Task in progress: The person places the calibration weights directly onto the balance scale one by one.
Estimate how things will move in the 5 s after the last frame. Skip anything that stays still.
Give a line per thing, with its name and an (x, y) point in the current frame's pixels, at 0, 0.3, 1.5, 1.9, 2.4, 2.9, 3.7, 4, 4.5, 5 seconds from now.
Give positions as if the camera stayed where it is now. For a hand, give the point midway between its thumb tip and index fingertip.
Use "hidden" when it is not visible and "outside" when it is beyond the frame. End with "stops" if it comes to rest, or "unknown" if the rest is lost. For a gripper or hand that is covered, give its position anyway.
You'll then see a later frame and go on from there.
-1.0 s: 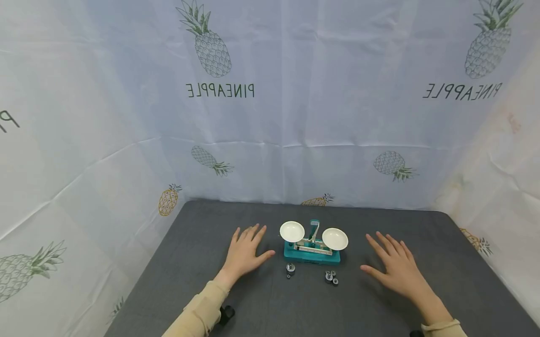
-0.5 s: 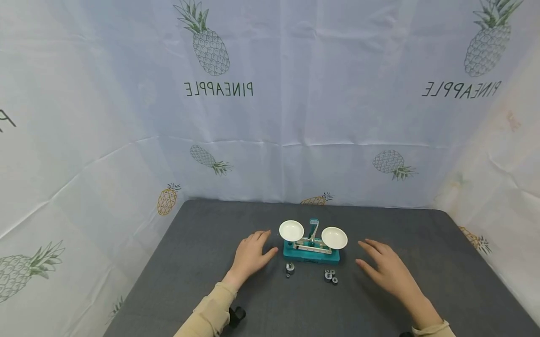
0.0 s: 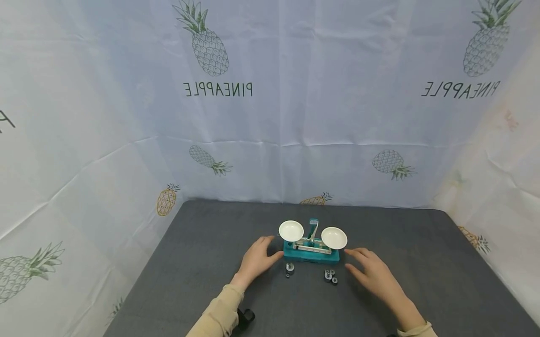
medium silver calibration weight: (335, 281) (335, 281) (335, 281) (334, 280) (334, 280) (334, 280) (335, 275) (336, 270) (339, 249) (335, 234)
left hand: (279, 248) (284, 249) (289, 250) stops
right hand: (347, 262) (341, 269) (336, 285) (335, 285) (335, 286) (335, 285) (335, 280) (337, 275) (340, 255) (335, 239)

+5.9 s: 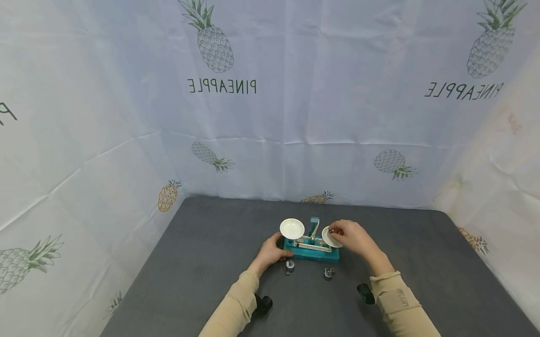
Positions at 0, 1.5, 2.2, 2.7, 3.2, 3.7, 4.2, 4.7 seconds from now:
right hand: (331, 236) (338, 237) (335, 255) (332, 268) (329, 277) (328, 279) (328, 281) (334, 277)

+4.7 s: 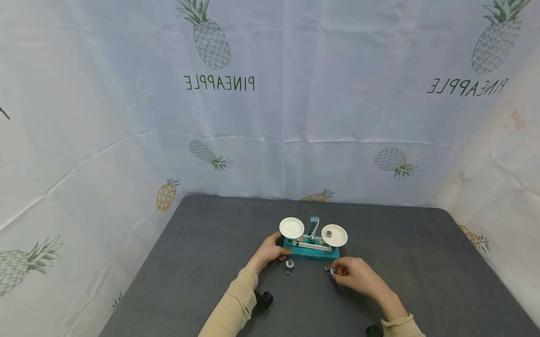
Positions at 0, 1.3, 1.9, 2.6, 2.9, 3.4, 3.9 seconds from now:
large silver calibration weight: (333, 271) (346, 245) (342, 232) (337, 231) stops
right hand: (334, 277) (347, 249) (344, 236) (339, 234) (338, 234) (338, 232) (342, 237)

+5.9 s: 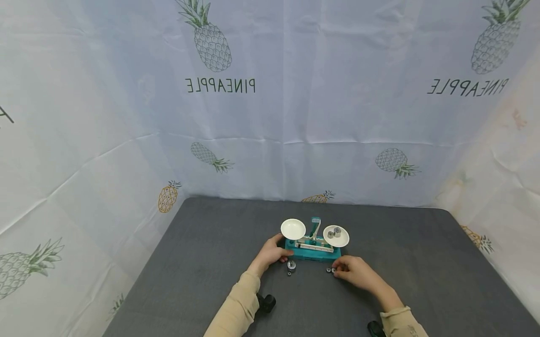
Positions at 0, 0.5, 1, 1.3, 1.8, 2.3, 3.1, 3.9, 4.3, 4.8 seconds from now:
small silver calibration weight: (334, 270) (337, 269) (340, 259) (340, 249) (337, 239) stops
right hand: (334, 275) (337, 274) (340, 264) (342, 253) (337, 243) (335, 243) (336, 242) (334, 248) (330, 260) (330, 272)

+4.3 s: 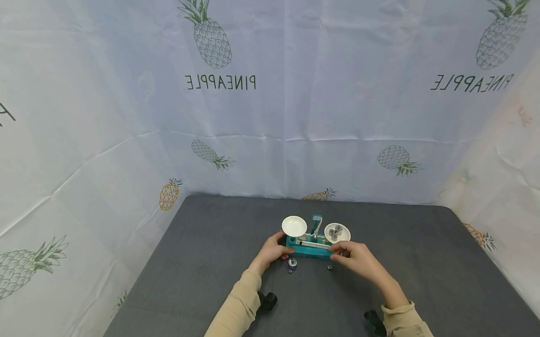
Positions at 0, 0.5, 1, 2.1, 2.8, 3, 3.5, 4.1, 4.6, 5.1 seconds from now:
tiny silver calibration weight: (330, 267) (330, 267) (329, 267) (330, 266) (337, 262) (339, 257) (341, 245) (342, 236) stops
right hand: (331, 257) (331, 269) (329, 271) (330, 272) (338, 266) (340, 261) (343, 249) (343, 239) stops

